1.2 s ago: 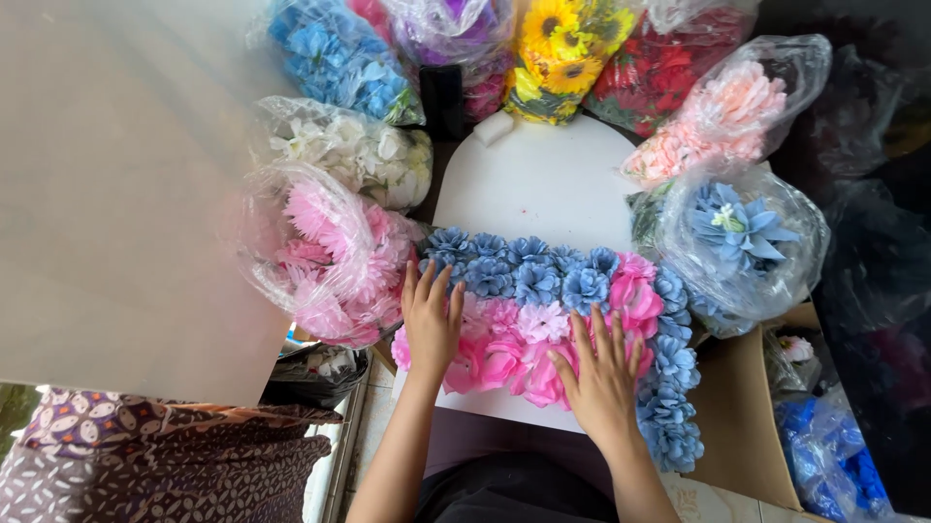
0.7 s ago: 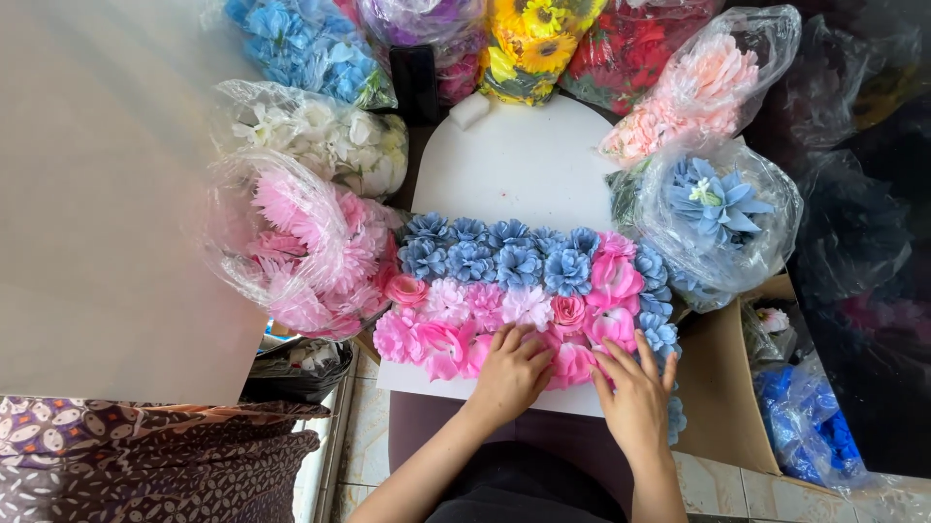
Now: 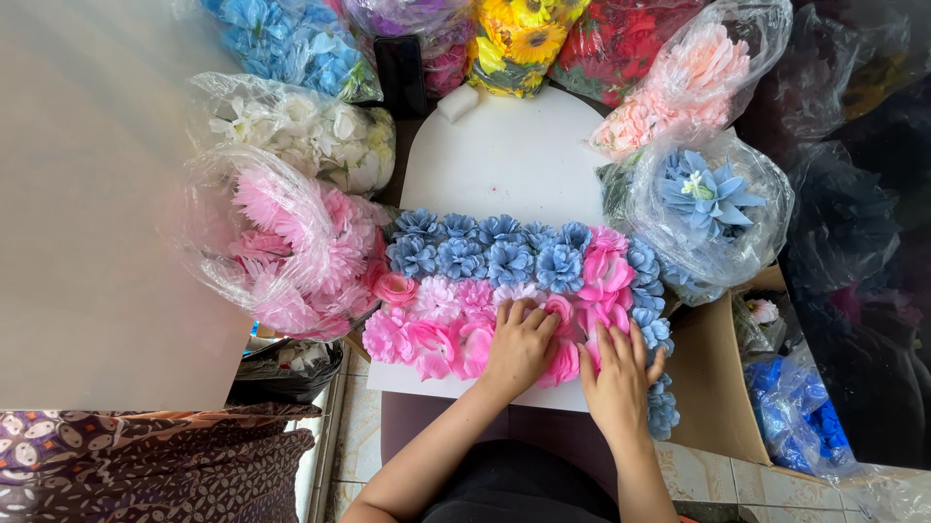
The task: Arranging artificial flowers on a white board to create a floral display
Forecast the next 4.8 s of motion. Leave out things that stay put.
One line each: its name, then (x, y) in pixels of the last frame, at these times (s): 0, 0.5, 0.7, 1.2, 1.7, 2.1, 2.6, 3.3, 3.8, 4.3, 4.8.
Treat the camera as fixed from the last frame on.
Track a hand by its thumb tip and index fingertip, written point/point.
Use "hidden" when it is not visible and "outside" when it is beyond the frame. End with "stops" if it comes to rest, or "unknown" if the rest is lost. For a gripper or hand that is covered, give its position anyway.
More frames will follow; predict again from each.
left hand: (554, 333)/(555, 313) (561, 326)/(560, 308) (557, 337)/(557, 312) (465, 342)/(449, 309) (477, 341)/(455, 338) (468, 342)/(455, 345) (409, 344)/(391, 320) (411, 319)/(401, 298) (400, 315)/(389, 305) (405, 316)/(395, 297) (406, 312)/(400, 297)
right hand: (578, 352)/(598, 323) (576, 362)/(581, 340) (590, 360)/(599, 328) (538, 368)/(569, 321) (524, 368)/(530, 334) (517, 369)/(521, 337) (478, 364)/(480, 329) (470, 364)/(465, 328) stops

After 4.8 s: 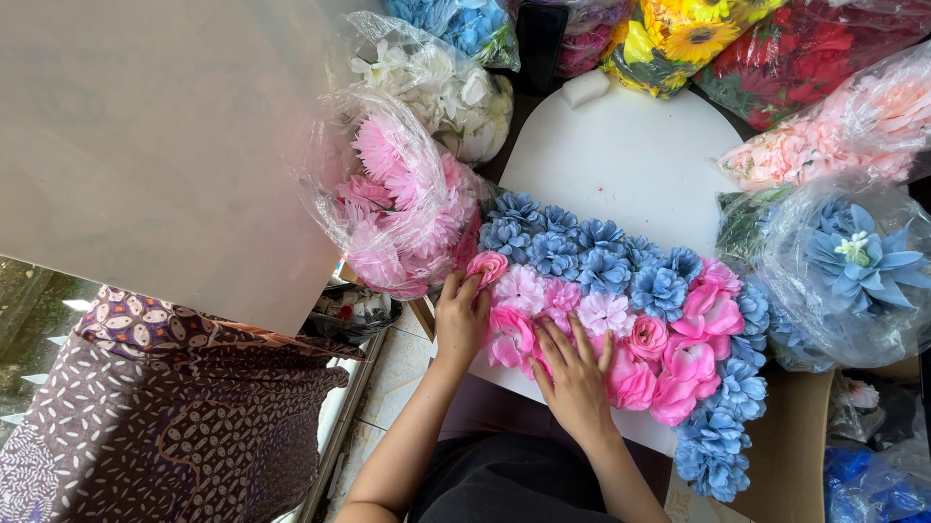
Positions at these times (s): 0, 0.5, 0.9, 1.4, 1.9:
left hand: (483, 292)/(482, 275) (482, 288)/(480, 275) (491, 293)/(473, 269) (492, 322)/(482, 291) (535, 349)/(532, 310)
right hand: (529, 362)/(538, 325) (529, 361)/(537, 323) (532, 364)/(541, 329) (573, 364)/(584, 335) (624, 388)/(636, 362)

